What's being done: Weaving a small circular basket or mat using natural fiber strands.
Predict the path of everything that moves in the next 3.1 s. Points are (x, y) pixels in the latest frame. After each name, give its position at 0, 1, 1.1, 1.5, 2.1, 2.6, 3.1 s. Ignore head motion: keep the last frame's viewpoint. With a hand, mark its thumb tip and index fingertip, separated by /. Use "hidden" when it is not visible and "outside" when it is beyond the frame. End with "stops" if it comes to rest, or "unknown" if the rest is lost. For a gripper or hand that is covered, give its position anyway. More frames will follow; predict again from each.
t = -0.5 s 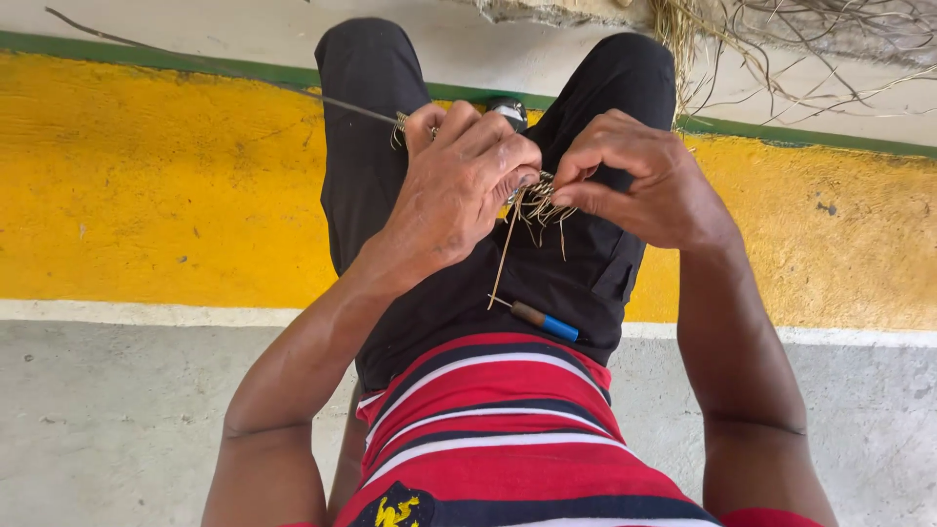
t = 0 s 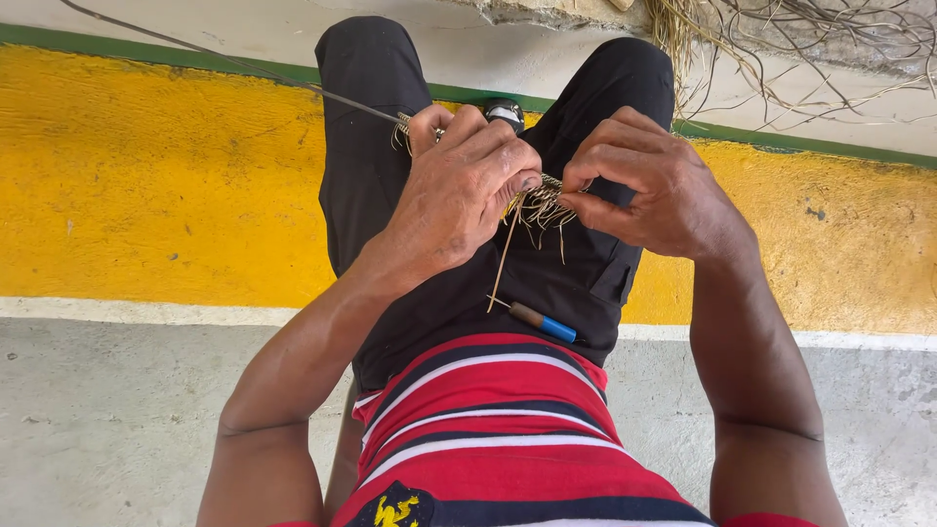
left hand: (534, 185)/(536, 171) (515, 238)/(523, 210) (512, 239)/(521, 214) (504, 237)/(514, 224) (520, 222)/(528, 196) (518, 204)/(543, 157) (507, 202)/(512, 157)
right hand: (563, 207)/(573, 187) (554, 195)/(544, 178) (532, 205)/(515, 186) (529, 183)/(519, 176) (525, 181)/(531, 194) (535, 206)/(539, 182) (532, 196)/(523, 169)

